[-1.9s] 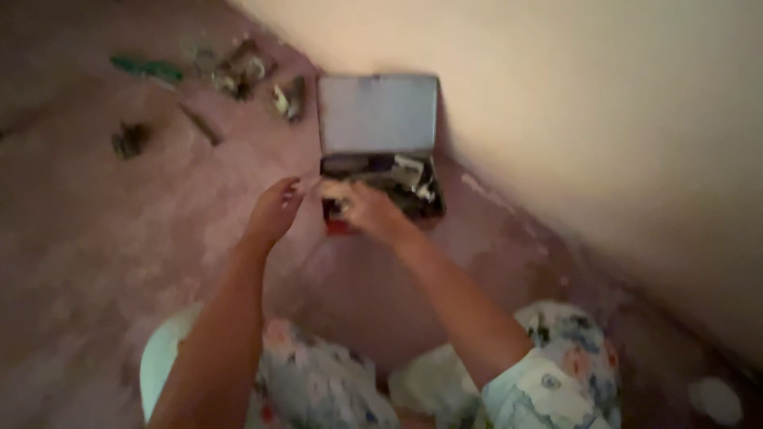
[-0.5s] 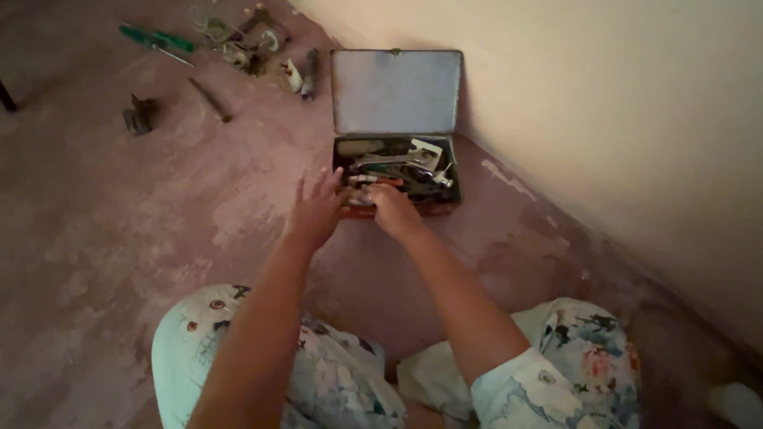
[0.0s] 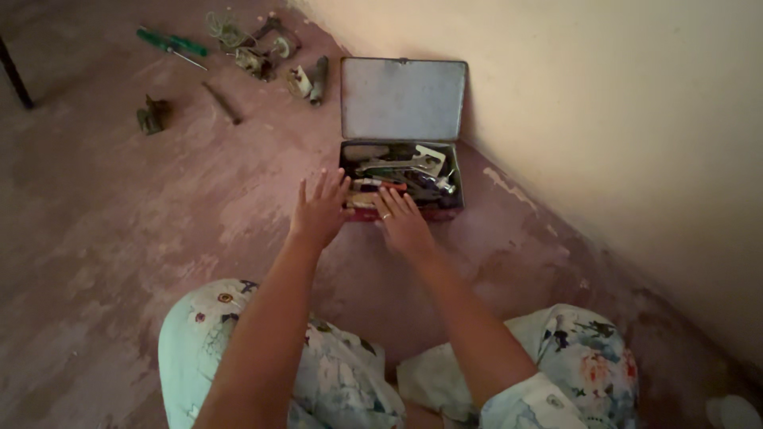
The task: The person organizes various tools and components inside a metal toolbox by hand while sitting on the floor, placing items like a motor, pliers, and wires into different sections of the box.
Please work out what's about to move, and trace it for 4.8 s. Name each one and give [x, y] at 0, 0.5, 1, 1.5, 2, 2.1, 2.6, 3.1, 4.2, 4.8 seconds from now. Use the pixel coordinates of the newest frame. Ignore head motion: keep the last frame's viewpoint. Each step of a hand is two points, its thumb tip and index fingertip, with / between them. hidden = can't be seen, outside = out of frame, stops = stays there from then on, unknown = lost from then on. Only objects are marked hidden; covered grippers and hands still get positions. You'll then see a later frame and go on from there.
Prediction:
pale slotted metal bracket: [299, 81] [299, 81] [299, 81] [292, 94] [345, 137] [362, 143] [409, 100] [403, 101] [384, 151] [378, 198]
left hand: [351, 214]/[347, 178] [338, 197]/[331, 158] [288, 84]/[290, 84] [287, 104]/[285, 101] [324, 132]/[313, 113] [338, 138]/[329, 113] [368, 95]/[372, 81] [299, 108]/[309, 78] [300, 144]/[302, 121] [301, 165]/[305, 163]
right hand: [382, 223]/[376, 194] [374, 215]/[370, 179] [374, 192]/[381, 159] [372, 191]/[380, 160] [392, 146]/[403, 134] [392, 134]/[389, 132] [414, 103]/[426, 87] [404, 81]/[419, 61] [389, 151]/[392, 149] [379, 186]/[389, 187]

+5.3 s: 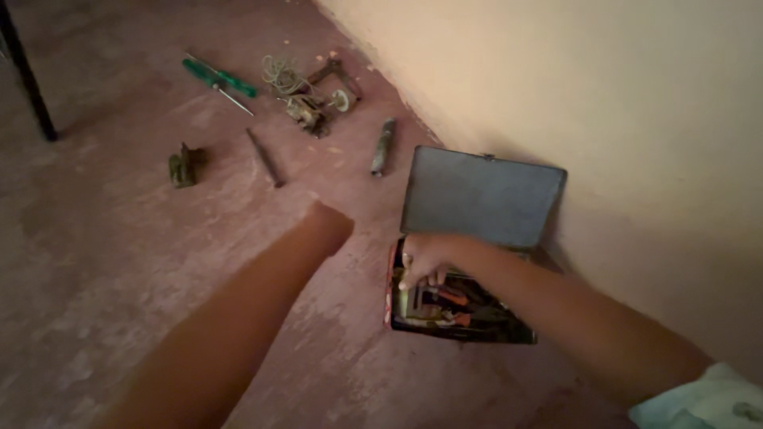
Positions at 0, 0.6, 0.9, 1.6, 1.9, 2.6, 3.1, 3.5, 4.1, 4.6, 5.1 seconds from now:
pale slotted metal bracket: [407, 298] [423, 292] [410, 294] [424, 285] stops
tarnished slotted metal bracket: [306, 113] [306, 113] [306, 113] [306, 113] [306, 113] [301, 122] [310, 148] [328, 167] [444, 219] [500, 279] [482, 282]
pointed steel chisel: [263, 157] [263, 157] [263, 157] [263, 157] [263, 157] [263, 157] [260, 149] hidden hidden hidden [414, 185]
left hand: [330, 242]/[332, 240] [313, 239]/[318, 236] [296, 218]/[301, 213] [271, 174]/[263, 140] [277, 154]/[251, 130] [274, 171]/[261, 145] [268, 162]/[249, 138] [272, 172]/[258, 146] [315, 163]/[309, 136] [351, 159]/[391, 135] [400, 192]/[448, 186]
right hand: [402, 288]/[418, 282] [408, 278]/[422, 275] [399, 277]/[412, 268] [312, 164]/[306, 118] [298, 147]/[303, 114] [310, 156]/[296, 141] [308, 176]/[302, 166] [330, 181]/[322, 166] [451, 234]/[433, 210] [516, 291]/[504, 267] [499, 291]/[478, 269]

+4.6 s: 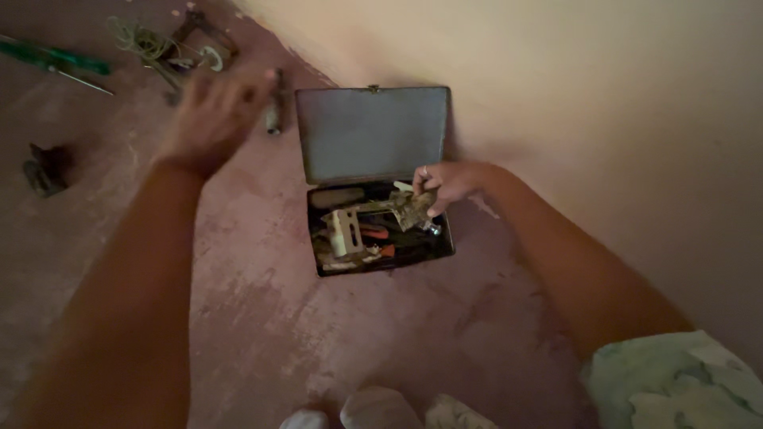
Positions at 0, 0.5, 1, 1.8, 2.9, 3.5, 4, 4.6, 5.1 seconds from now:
tarnished slotted metal bracket: [412, 209] [401, 218] [406, 219] [404, 237] [421, 260] stops
pointed steel chisel: hidden [289, 130] [341, 158] [326, 155] [352, 189] [362, 177] [345, 199] hidden hidden
left hand: [228, 115]/[264, 80] [292, 142]/[338, 126] [333, 170]/[375, 153] [311, 170]/[338, 147] [362, 200]/[358, 179] [358, 172]/[362, 155] [326, 191]/[330, 181] [304, 163]/[298, 167] [305, 158]/[306, 173]
right hand: [432, 217]/[418, 197] [418, 221]/[396, 204] [416, 220]/[394, 204] [411, 245]/[379, 219] [391, 212]/[395, 211] [373, 198]/[375, 176] [370, 200]/[364, 192] [422, 196]/[436, 192] [432, 213]/[426, 200]

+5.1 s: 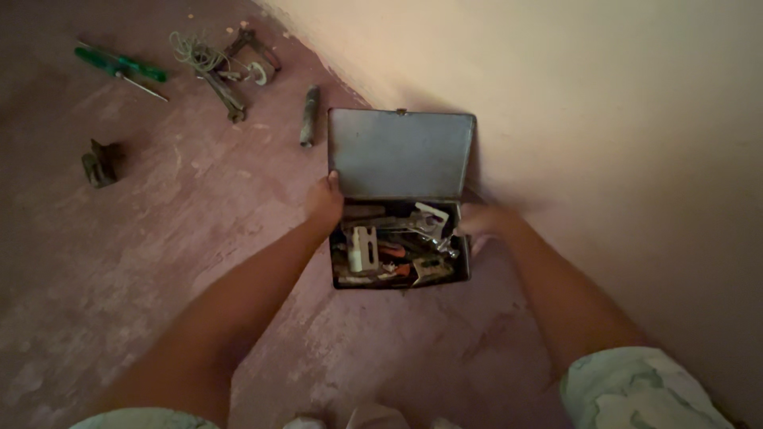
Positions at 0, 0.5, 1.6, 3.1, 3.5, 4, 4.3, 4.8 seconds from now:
red metal toolbox with hinged lid: [399, 199] [358, 202] [68, 259] [93, 262] stops
flat dark metal file: hidden hidden [318, 180] [333, 176] [273, 153] [140, 286] [135, 291] [134, 309]
left hand: [335, 171]/[334, 185] [286, 177]/[284, 190] outside [135, 222]/[151, 193] [40, 240]/[35, 216] [41, 268]/[25, 241] [38, 277]/[20, 250] [31, 280]/[17, 260]
right hand: [453, 233]/[448, 220] [430, 223]/[426, 223] [158, 215]/[159, 212] [328, 198]/[322, 193] [271, 154]/[267, 136] [142, 248]/[151, 235] [135, 257]/[142, 247] [43, 342]/[13, 345]

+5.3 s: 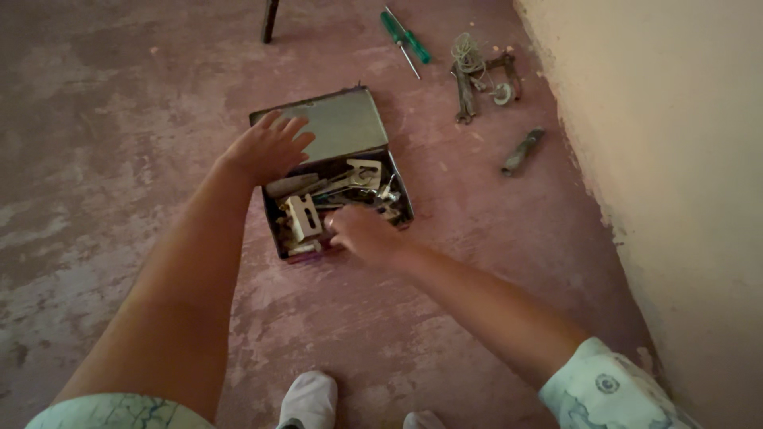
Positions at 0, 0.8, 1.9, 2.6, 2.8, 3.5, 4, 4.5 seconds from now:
grey cylindrical tool: [522, 153] [522, 153] [521, 157] [515, 163] [455, 150] [345, 207] [345, 188] [356, 188]
left hand: [304, 159]/[307, 136] [313, 228]/[336, 200] [342, 171]/[366, 147] [321, 200]/[323, 144] [319, 207]/[325, 146] [311, 211]/[336, 151] [303, 213]/[338, 150] [342, 208]/[359, 172]
right hand: [336, 241]/[332, 225] [381, 228]/[380, 201] [498, 172]/[516, 149] [509, 179]/[516, 178] [462, 174]/[465, 161] [384, 202]/[355, 180] [378, 190]/[380, 168] [384, 198]/[380, 155]

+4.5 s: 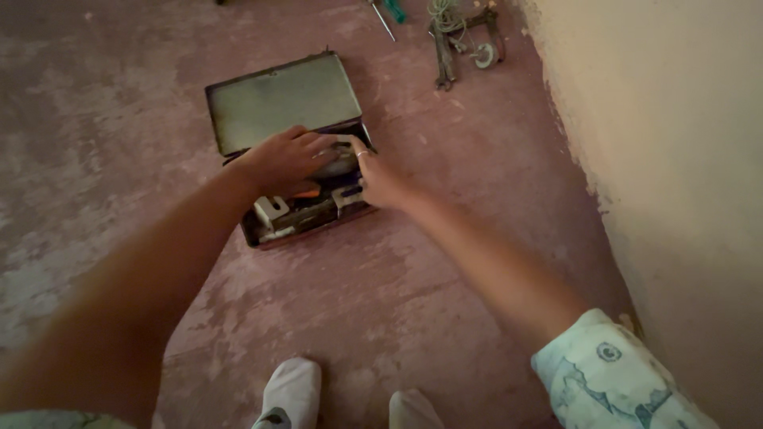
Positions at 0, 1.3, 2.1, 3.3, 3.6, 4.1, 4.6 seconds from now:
grey cylindrical tool: [331, 169] [327, 177] [321, 180] hidden hidden hidden [332, 181]
plumb bob with tangled string: [464, 31] [464, 31] [464, 31] [464, 31] [471, 22] [455, 21] [420, 73]
left hand: [316, 194]/[332, 152] [292, 191]/[297, 169] [302, 198]/[295, 185] [458, 30]/outside [454, 25]/[456, 14] outside [390, 41]/[386, 40]
right hand: [362, 179]/[354, 132] [368, 173]/[354, 167] [361, 188]/[338, 167] [450, 67]/[483, 31] [461, 62]/[487, 41] [466, 63]/[487, 38] [471, 56]/[483, 52]

